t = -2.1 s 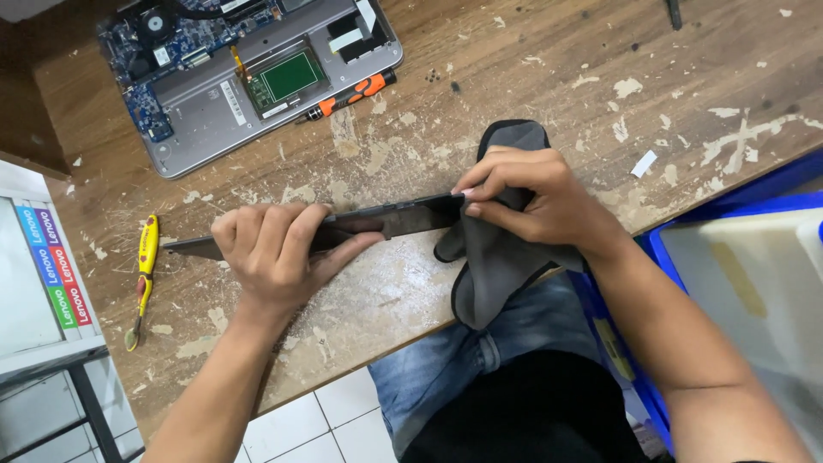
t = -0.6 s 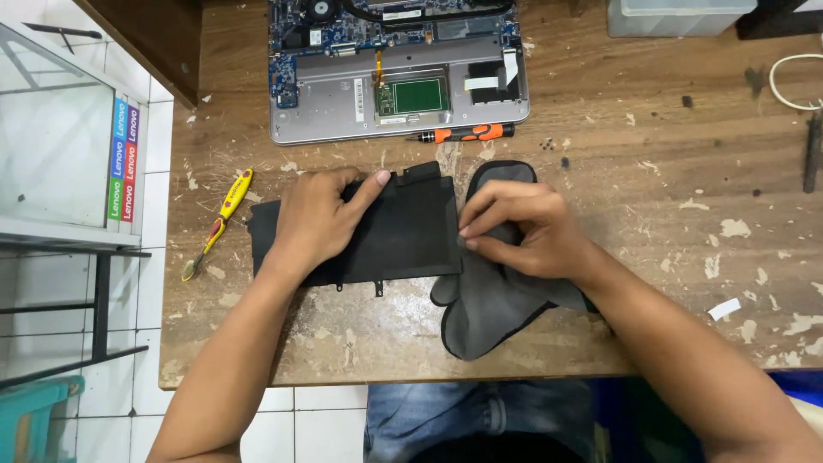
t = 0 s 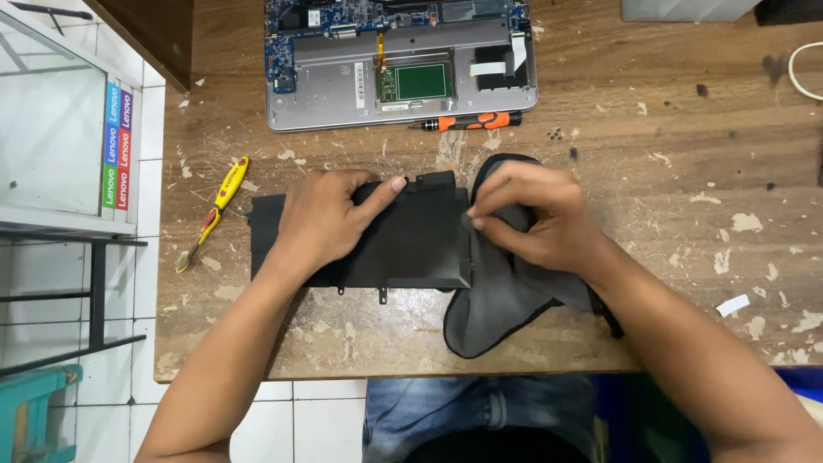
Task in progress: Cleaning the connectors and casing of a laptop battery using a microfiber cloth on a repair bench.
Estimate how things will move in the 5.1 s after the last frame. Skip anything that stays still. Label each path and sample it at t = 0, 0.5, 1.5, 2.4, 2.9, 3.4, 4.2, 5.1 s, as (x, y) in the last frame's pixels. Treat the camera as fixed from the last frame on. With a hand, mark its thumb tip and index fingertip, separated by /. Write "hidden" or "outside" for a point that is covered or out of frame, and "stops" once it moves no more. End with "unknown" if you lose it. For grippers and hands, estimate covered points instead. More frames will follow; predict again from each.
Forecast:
left hand: (398, 177)/(372, 207) (402, 181)/(370, 217) (389, 168)/(366, 208) (390, 167)/(361, 211) (390, 164)/(360, 210) (388, 166)/(356, 210) (402, 182)/(374, 220) (408, 188)/(367, 217)
right hand: (466, 216)/(467, 217) (471, 194)/(474, 192) (463, 231)/(463, 231) (468, 206)/(468, 208) (465, 211)/(468, 210) (464, 215)/(467, 212) (479, 188)/(480, 182) (477, 203)/(471, 201)

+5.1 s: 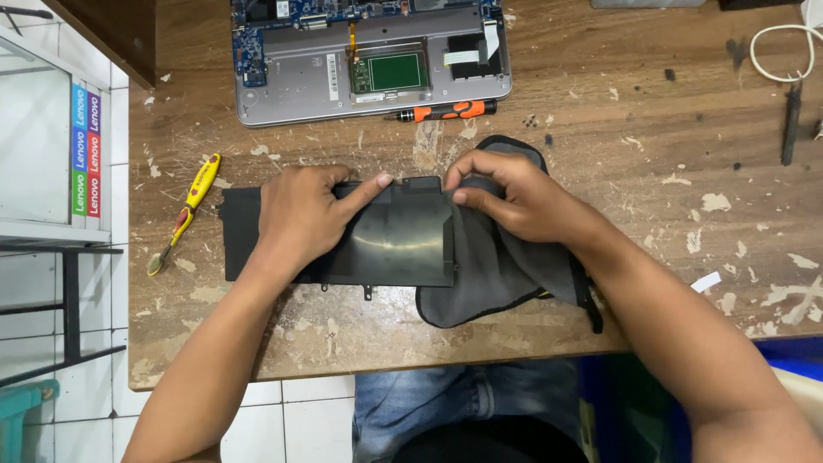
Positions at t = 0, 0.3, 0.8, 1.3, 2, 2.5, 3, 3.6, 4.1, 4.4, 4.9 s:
black laptop battery: (339, 233) (339, 231) (336, 232) (334, 232) (333, 233) (336, 235) (339, 238) (337, 222) (337, 216) (338, 219) (342, 221)
left hand: (385, 178)/(345, 210) (385, 177)/(343, 211) (382, 176)/(345, 208) (384, 178)/(344, 208) (378, 175)/(345, 206) (382, 182)/(354, 211) (388, 183)/(354, 211) (365, 157)/(336, 204) (355, 148)/(329, 200) (362, 155)/(339, 198) (365, 160)/(347, 197)
right hand: (454, 191)/(449, 189) (453, 190)/(450, 187) (452, 197)/(442, 187) (452, 196)/(445, 189) (447, 221)/(438, 191) (448, 210)/(442, 195) (454, 214)/(446, 203) (452, 219)/(453, 215) (451, 210)/(449, 208) (449, 210)/(447, 212) (451, 183)/(452, 178)

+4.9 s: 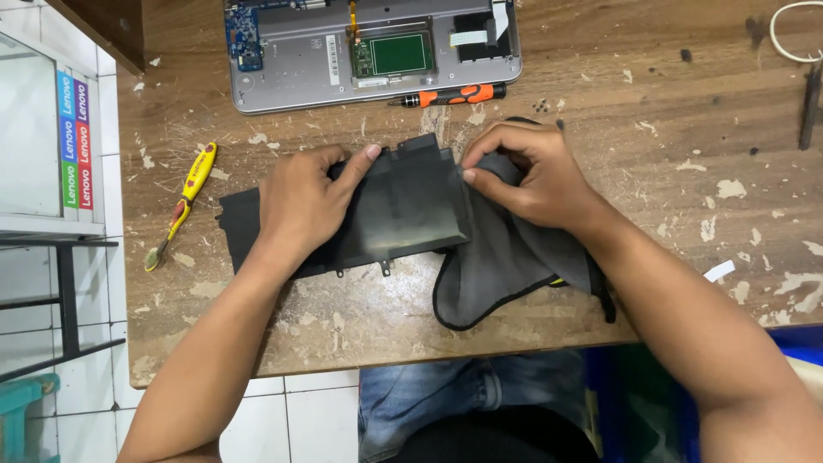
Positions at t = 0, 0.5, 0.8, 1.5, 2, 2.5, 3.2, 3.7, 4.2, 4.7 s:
black laptop battery: (347, 212) (339, 188) (340, 191) (340, 195) (353, 198) (361, 206) (367, 238) (361, 245) (364, 244) (365, 237)
gray microfiber cloth: (514, 242) (513, 238) (511, 237) (512, 237) (513, 227) stops
left hand: (371, 149)/(351, 187) (362, 144)/(325, 168) (370, 149)/(331, 169) (376, 150)/(332, 172) (373, 166)/(339, 174) (366, 182)/(362, 179) (389, 217)/(392, 163) (398, 213)/(400, 167) (392, 213)/(397, 166) (393, 202)/(393, 154)
right hand: (461, 172)/(463, 167) (465, 179)/(468, 174) (461, 177)/(462, 175) (464, 181)/(462, 182) (475, 150)/(476, 146) (481, 141)/(481, 135) (471, 150)/(470, 146) (474, 170)/(469, 174) (465, 156)/(460, 151) (472, 156)/(468, 156)

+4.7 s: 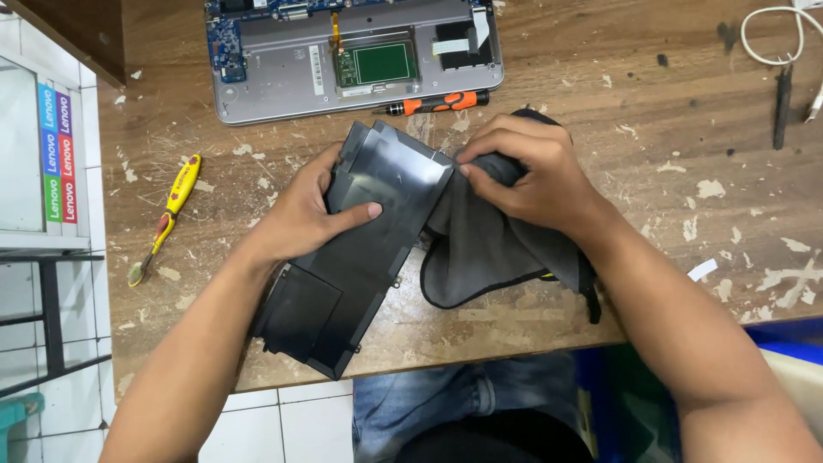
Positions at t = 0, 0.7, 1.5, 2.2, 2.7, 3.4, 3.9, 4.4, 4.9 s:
black laptop battery: (355, 246) (356, 245) (375, 244) (371, 245) (376, 226) (372, 222) (379, 217) (378, 221) (379, 226)
gray microfiber cloth: (502, 226) (499, 229) (489, 212) (485, 222) (498, 210) (491, 208) (478, 222) (474, 232) (479, 237)
left hand: (382, 210)/(381, 162) (383, 201)/(377, 158) (391, 209)/(379, 147) (390, 209)/(383, 145) (399, 192)/(400, 125) (394, 189)/(396, 131) (399, 178)/(391, 122) (401, 179)/(392, 125) (405, 185)/(396, 129)
right hand: (459, 163)/(456, 162) (437, 189)/(431, 187) (458, 151)/(461, 151) (450, 160)/(450, 158) (482, 128)/(482, 125) (476, 131)/(480, 120) (455, 142)/(462, 141) (446, 155)/(456, 146) (451, 161)/(477, 140)

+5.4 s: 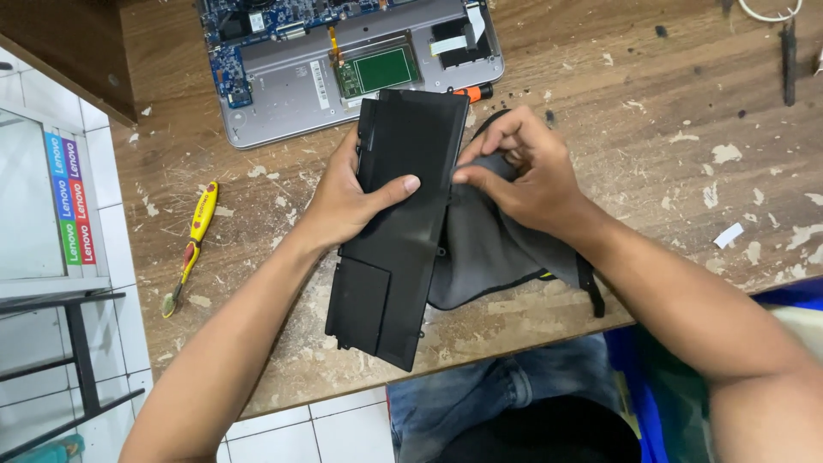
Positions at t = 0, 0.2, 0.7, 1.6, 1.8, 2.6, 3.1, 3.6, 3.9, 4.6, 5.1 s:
gray microfiber cloth: (504, 228) (511, 210) (512, 203) (517, 205) (518, 205) (513, 204) (519, 206) (515, 205) (517, 206) (518, 210) (518, 200)
left hand: (416, 178)/(397, 125) (422, 191)/(404, 129) (420, 194)/(403, 130) (426, 200)/(403, 129) (427, 199)/(404, 126) (422, 189)/(397, 141) (420, 187)/(389, 122) (421, 188)/(398, 136) stops
right hand: (454, 172)/(481, 148) (478, 136)/(506, 114) (485, 124)/(486, 116) (479, 129)/(486, 117) (478, 130)/(498, 116) (477, 121)/(492, 123) (490, 133)/(498, 118) (465, 149)/(459, 151) (469, 147)/(463, 148) (459, 194)/(458, 200) (483, 134)/(486, 136)

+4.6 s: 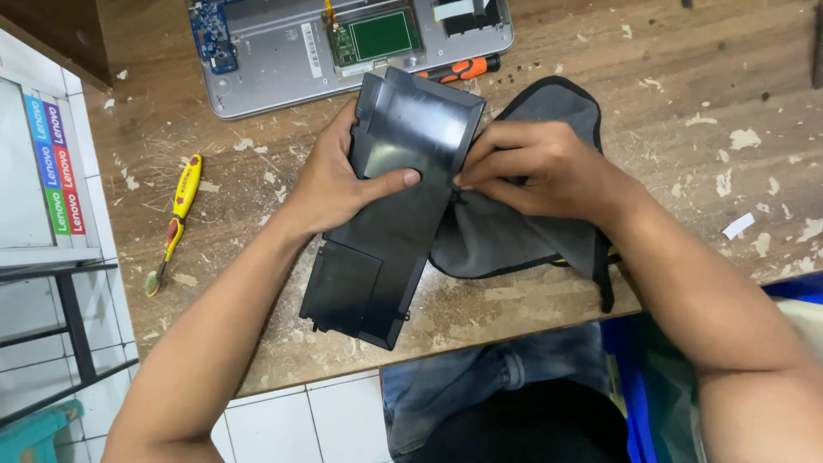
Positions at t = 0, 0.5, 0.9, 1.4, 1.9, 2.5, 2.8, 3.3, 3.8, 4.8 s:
gray microfiber cloth: (522, 199) (522, 188) (510, 204) (500, 208) (504, 205) (521, 225) (519, 217) (493, 213) (499, 211) (499, 205)
left hand: (418, 177)/(397, 116) (417, 179)/(401, 107) (408, 170)/(390, 103) (407, 174)/(396, 109) (406, 161)/(385, 107) (412, 169)/(393, 117) (406, 156)/(381, 109) (399, 148)/(368, 90) (403, 145)/(377, 88) (406, 152)/(382, 96)
right hand: (460, 179)/(459, 186) (488, 115)/(492, 117) (454, 162)/(453, 167) (452, 161)/(444, 175) (447, 160)/(435, 170) (473, 193)/(469, 199) (464, 179)/(462, 176) (442, 171)/(443, 168) (454, 167)/(455, 168) (445, 182)/(446, 174)

